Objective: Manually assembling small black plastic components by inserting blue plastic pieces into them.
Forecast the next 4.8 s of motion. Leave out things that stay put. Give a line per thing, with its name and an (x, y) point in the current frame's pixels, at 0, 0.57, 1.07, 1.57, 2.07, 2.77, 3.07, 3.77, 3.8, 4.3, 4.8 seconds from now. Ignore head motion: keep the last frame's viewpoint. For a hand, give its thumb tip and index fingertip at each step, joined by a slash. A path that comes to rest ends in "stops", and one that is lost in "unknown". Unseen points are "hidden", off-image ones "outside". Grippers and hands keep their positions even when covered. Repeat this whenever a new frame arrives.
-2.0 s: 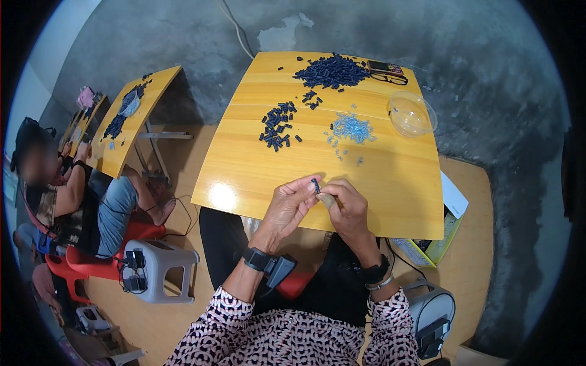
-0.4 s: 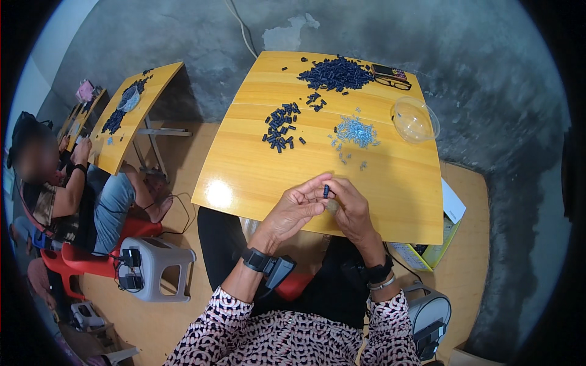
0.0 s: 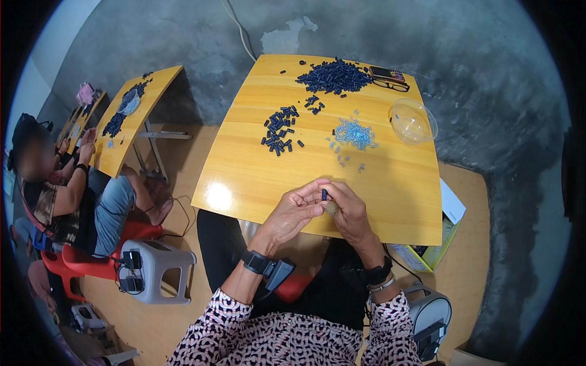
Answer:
black plastic component: (300, 144) (300, 144) (300, 144) (300, 144) (300, 144) (300, 144) (300, 144) (300, 144) (300, 144) (307, 154) (315, 185)
left hand: (323, 209)/(329, 181) (323, 203)/(329, 181) (324, 201)/(328, 181) (317, 196)/(326, 181) (316, 194)/(325, 181) (310, 187)/(324, 178) (312, 189)/(326, 180) (307, 186)/(315, 186) (307, 186)/(315, 186) (302, 183)/(309, 182) (310, 187)/(317, 176)
right hand: (322, 204)/(324, 185) (323, 199)/(324, 182) (323, 197)/(325, 182) (321, 201)/(323, 183) (318, 207)/(321, 187) (461, 211)/(464, 201) (465, 213)/(469, 208) (311, 147)/(314, 144) (309, 146)/(312, 143) (317, 157)/(316, 153) (323, 189)/(321, 183)

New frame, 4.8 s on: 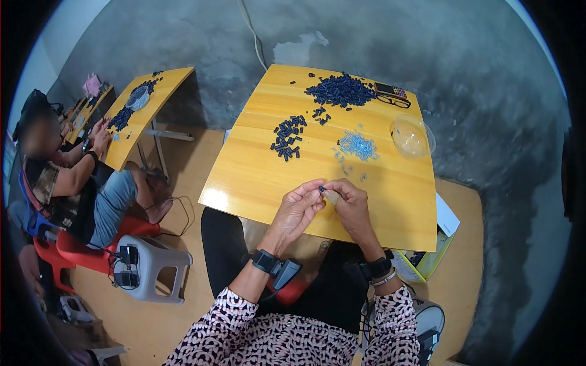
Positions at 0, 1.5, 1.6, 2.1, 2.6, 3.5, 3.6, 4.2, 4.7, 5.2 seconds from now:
small translucent blue plastic insert: (364, 175) hidden hidden hidden hidden hidden hidden (333, 201) (327, 199) (326, 197)
right hand: (327, 194)/(325, 189) (369, 168)/(368, 166) (370, 168)/(369, 166) (368, 177)/(365, 172) (365, 180)/(365, 176) (375, 172)/(372, 171) (374, 167)/(370, 168) (338, 202)/(338, 197) (333, 202)/(331, 196) (333, 200)/(330, 196)

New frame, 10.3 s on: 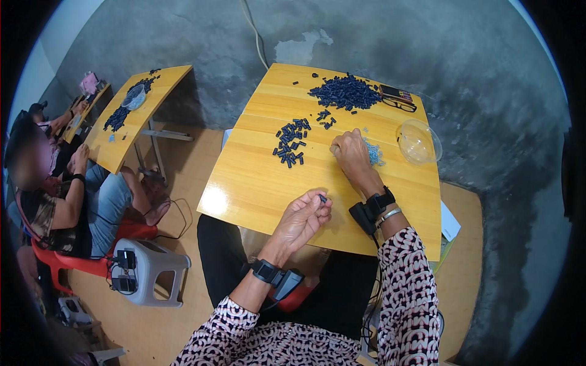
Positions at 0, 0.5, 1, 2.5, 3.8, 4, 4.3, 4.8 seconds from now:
small black plastic cap: hidden (328, 148) (333, 173) (333, 204) stops
right hand: (335, 146)/(337, 147) (335, 146)/(333, 146) (340, 175)/(339, 168) (335, 210)/(337, 203) stops

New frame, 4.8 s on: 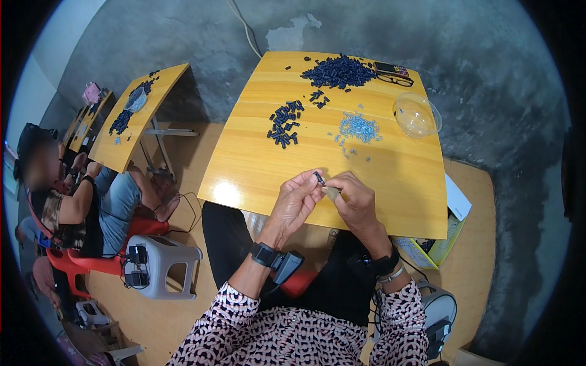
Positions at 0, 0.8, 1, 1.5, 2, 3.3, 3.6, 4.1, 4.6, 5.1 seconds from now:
black plastic component: (319, 177) (319, 177) (318, 177) (319, 178) (321, 180) (326, 187) (324, 187) (330, 183) stops
left hand: (313, 176)/(321, 171) (313, 177)/(321, 171) (314, 178)/(321, 172) (314, 178)/(323, 173) (318, 180)/(327, 173) (322, 186)/(329, 170) (321, 186)/(329, 170) (329, 200)/(332, 168) (328, 199)/(332, 171) (331, 199)/(334, 173)

